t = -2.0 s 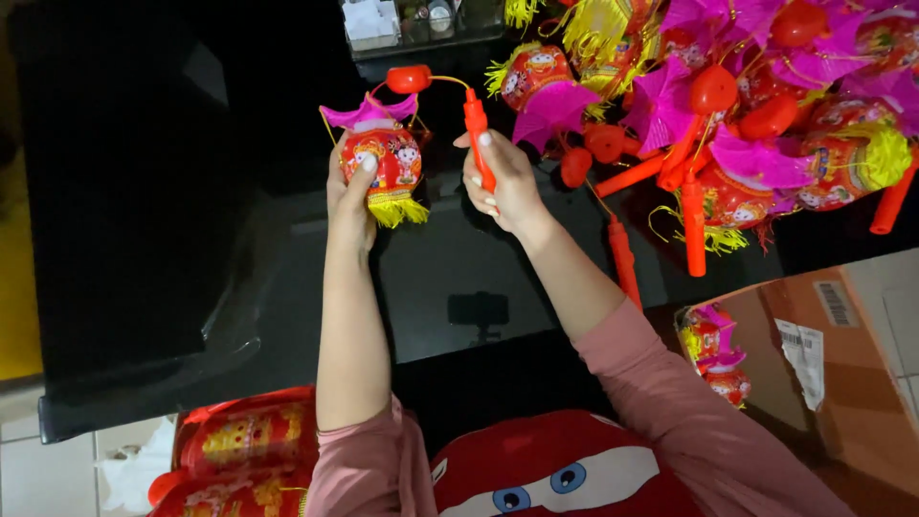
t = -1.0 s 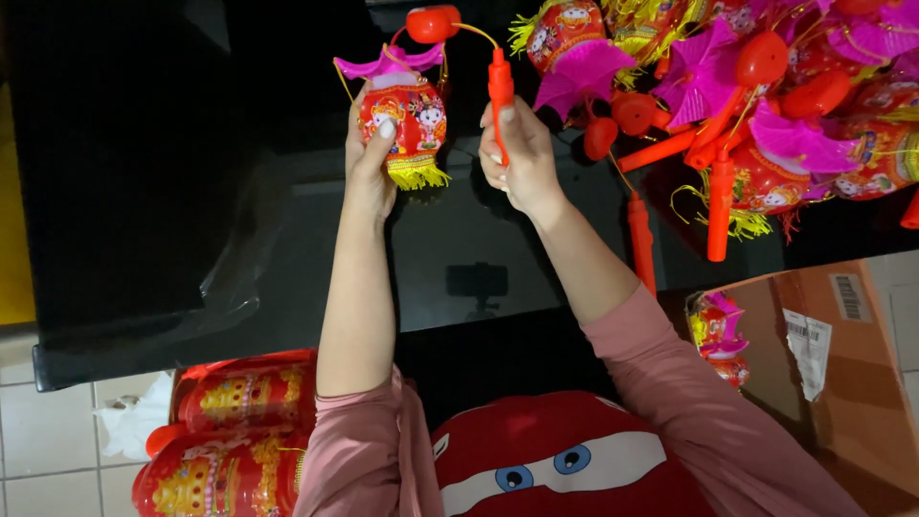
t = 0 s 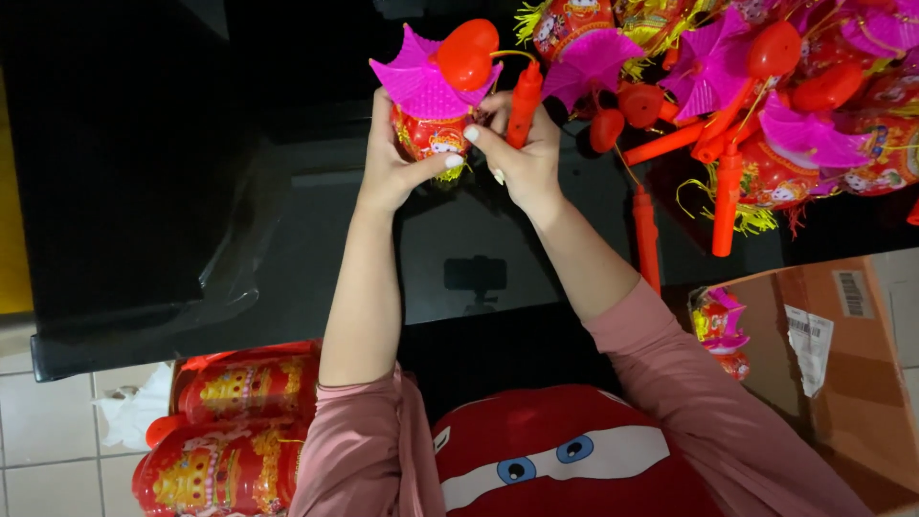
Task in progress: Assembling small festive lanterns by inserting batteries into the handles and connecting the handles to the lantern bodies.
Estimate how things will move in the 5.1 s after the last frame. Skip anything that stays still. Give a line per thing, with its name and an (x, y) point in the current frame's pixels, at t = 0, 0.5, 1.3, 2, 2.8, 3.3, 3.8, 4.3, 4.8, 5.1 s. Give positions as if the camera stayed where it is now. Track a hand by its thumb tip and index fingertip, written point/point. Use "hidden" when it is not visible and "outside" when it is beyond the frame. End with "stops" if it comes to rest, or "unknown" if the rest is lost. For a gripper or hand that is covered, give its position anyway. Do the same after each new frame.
red lantern with pink roof: (432, 112) (411, 97) (452, 97) (462, 89) (437, 95) (417, 94) (435, 119) (423, 112) (413, 98) (411, 97)
red lantern handle tube: (523, 109) (501, 124) (508, 114) (517, 114) (501, 107) (516, 116) (524, 120) (508, 120) (505, 98) (503, 116)
left hand: (457, 159)/(419, 87) (435, 144)/(388, 76) (408, 119)/(403, 89) (436, 137)/(418, 119) (457, 140)/(435, 86) (427, 143)/(387, 79) (416, 162)/(404, 89) (393, 151)/(390, 118) (384, 128)/(386, 94) (384, 126)/(388, 87)
right hand: (472, 127)/(486, 112) (467, 133)/(476, 156) (472, 137)/(474, 72) (479, 139)/(503, 52) (450, 147)/(485, 62) (484, 116)/(486, 110) (491, 114)/(485, 107) (517, 105)/(490, 76) (501, 97)/(479, 94) (500, 103)/(479, 74)

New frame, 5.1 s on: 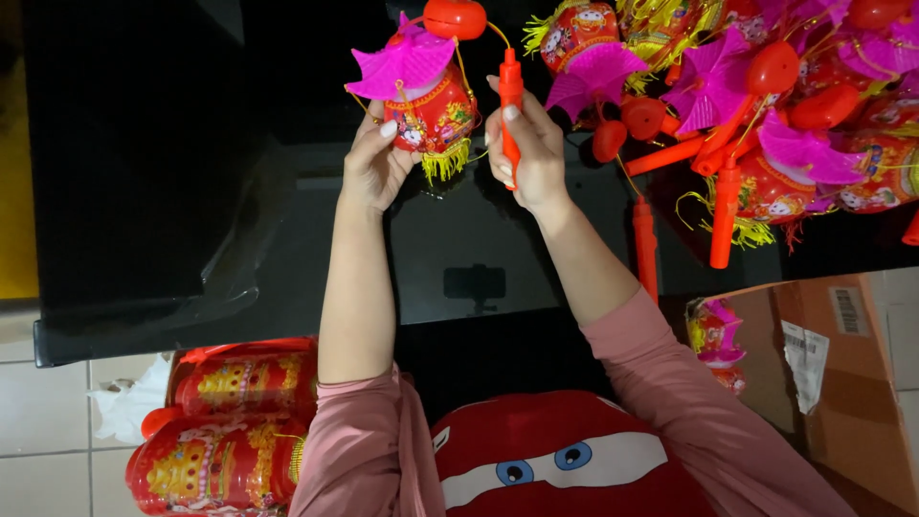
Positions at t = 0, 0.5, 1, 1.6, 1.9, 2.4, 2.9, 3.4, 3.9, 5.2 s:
red lantern with pink roof: (424, 101) (425, 98) (429, 102) (437, 103) (437, 102) (421, 88) (442, 105) (421, 105) (433, 116) (412, 112)
red lantern handle tube: (513, 122) (509, 112) (516, 112) (522, 116) (509, 129) (498, 133) (533, 111) (514, 129) (521, 123) (503, 126)
left hand: (396, 128)/(402, 90) (396, 124)/(406, 87) (398, 125)/(408, 90) (413, 128)/(410, 89) (443, 137)/(419, 82) (413, 116)/(393, 82) (420, 130)/(411, 80) (387, 123)/(393, 82) (396, 130)/(405, 84) (368, 118)/(389, 88)
right hand: (510, 108)/(491, 80) (505, 111)/(503, 69) (511, 107)/(499, 109) (493, 128)/(501, 123) (459, 143)/(476, 111) (466, 139)/(471, 151) (490, 115)/(489, 97) (488, 132)/(486, 118) (509, 109)/(494, 95) (506, 103)/(484, 110)

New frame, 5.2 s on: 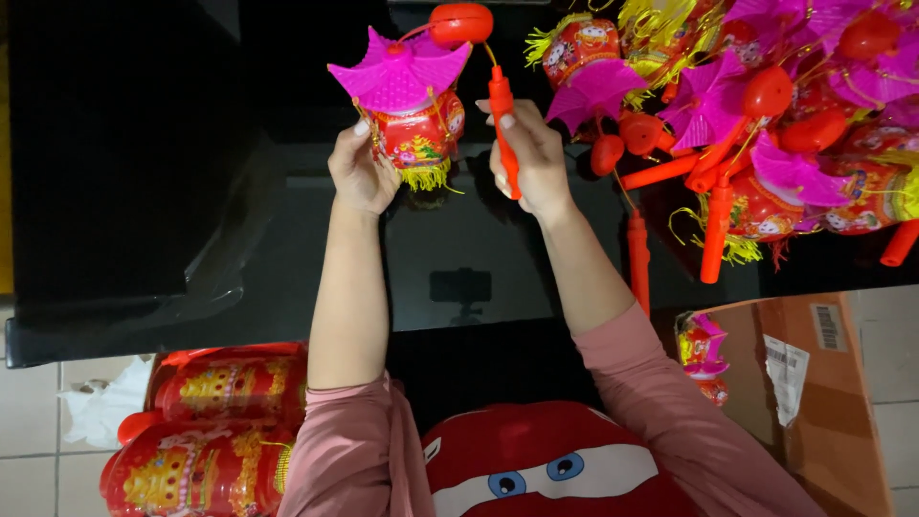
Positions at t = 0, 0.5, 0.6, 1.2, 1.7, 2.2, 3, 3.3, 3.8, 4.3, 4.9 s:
red lantern with pink roof: (412, 118) (419, 115) (421, 116) (436, 156) (468, 193) (444, 194) (353, 231) stops
red lantern handle tube: (505, 136) (514, 122) (516, 125) (513, 147) (517, 160) (523, 187) (510, 179) (517, 182) (514, 180) (516, 183) (505, 197)
left hand: (368, 123)/(390, 93) (371, 119)/(395, 94) (374, 118)/(398, 95) (392, 147)/(396, 148) (450, 195)/(423, 173) (513, 149)/(524, 138) (486, 158)/(495, 141) (483, 158)/(491, 141) (480, 159)/(489, 141) (474, 152)/(486, 141) (454, 144)/(472, 137)
right hand: (509, 114)/(486, 120) (522, 110)/(495, 125) (524, 109)/(496, 120) (501, 140)/(493, 124) (512, 167)/(512, 160) (533, 181)/(519, 177) (546, 197)/(529, 218) (547, 207)/(547, 189) (553, 207)/(540, 200) (537, 211)/(541, 195) (517, 216)/(523, 201)

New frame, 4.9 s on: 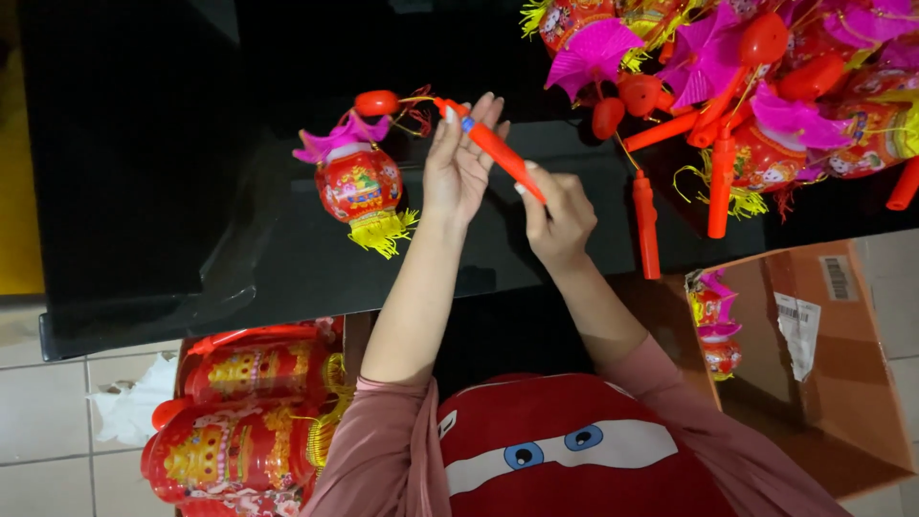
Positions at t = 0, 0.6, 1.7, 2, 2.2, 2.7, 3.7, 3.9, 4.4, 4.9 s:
red lantern handle tube: (508, 162) (493, 119) (513, 101) (527, 93) (562, 130) (515, 153) (510, 158) stops
blue and white battery: (468, 125) (468, 149) hidden hidden hidden hidden (431, 120) stops
blue and white battery: hidden (475, 176) (505, 114) (499, 116) (523, 113) stops
right hand: (522, 181)/(527, 164) (490, 96)/(504, 103) (504, 125)/(516, 115) (511, 98)/(522, 75) (556, 126)/(557, 101) (513, 171)/(521, 158) (512, 178)/(528, 169) (518, 175)/(536, 168) (513, 178)/(532, 168) (503, 173)/(527, 161)

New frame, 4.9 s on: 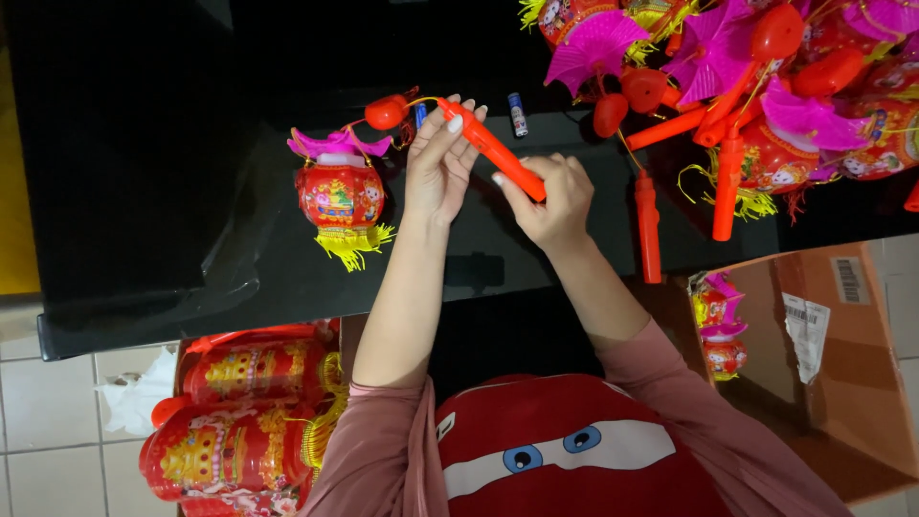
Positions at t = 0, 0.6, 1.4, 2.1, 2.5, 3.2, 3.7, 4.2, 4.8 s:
red lantern with pink roof: (340, 194) (340, 194) (357, 188) (537, 282) (555, 268) (778, 328) (754, 295) stops
red lantern handle tube: (501, 157) (500, 153) (510, 175) (609, 211) (640, 234) (857, 347) (790, 317) hidden hidden
left hand: (459, 122)/(457, 99) (467, 127)/(465, 103) (488, 164)/(478, 126) (538, 345)/(446, 187) (519, 254)/(505, 185) (795, 332)/(774, 297) (766, 316)/(749, 270) (744, 355)/(746, 317) (452, 192)/(453, 177)
right hand: (497, 176)/(522, 163) (512, 169)/(509, 177) (536, 172)/(514, 191) (587, 257)/(600, 197) (627, 265)/(639, 220) (833, 333)/(809, 323) (788, 307)/(784, 319) (868, 297)/(875, 290) (583, 117)/(621, 73)

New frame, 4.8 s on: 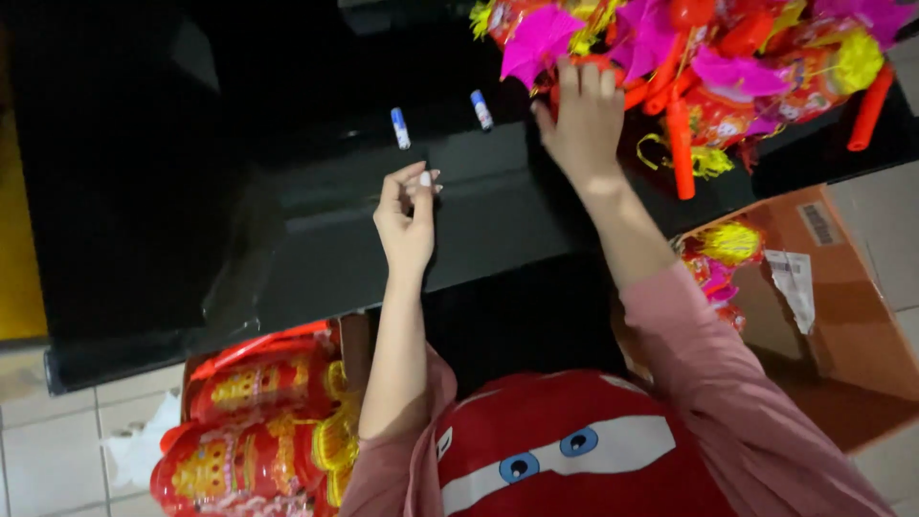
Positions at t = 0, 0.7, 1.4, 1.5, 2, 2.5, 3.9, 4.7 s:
red lantern with pink roof: (527, 26) (520, 104) (473, 43) (473, 26) (431, 49) outside (501, 70) (367, 48)
left hand: (425, 179)/(425, 168) (528, 181)/(435, 64) (470, 115)/(470, 122) (450, 105)/(456, 117) (431, 58)/(398, 39) (388, 77)/(402, 86) (417, 70)/(434, 77) (362, 88)/(350, 39)
right hand: (538, 106)/(563, 61) (589, 33)/(577, 33) outside outside outside outside outside (415, 19)/outside

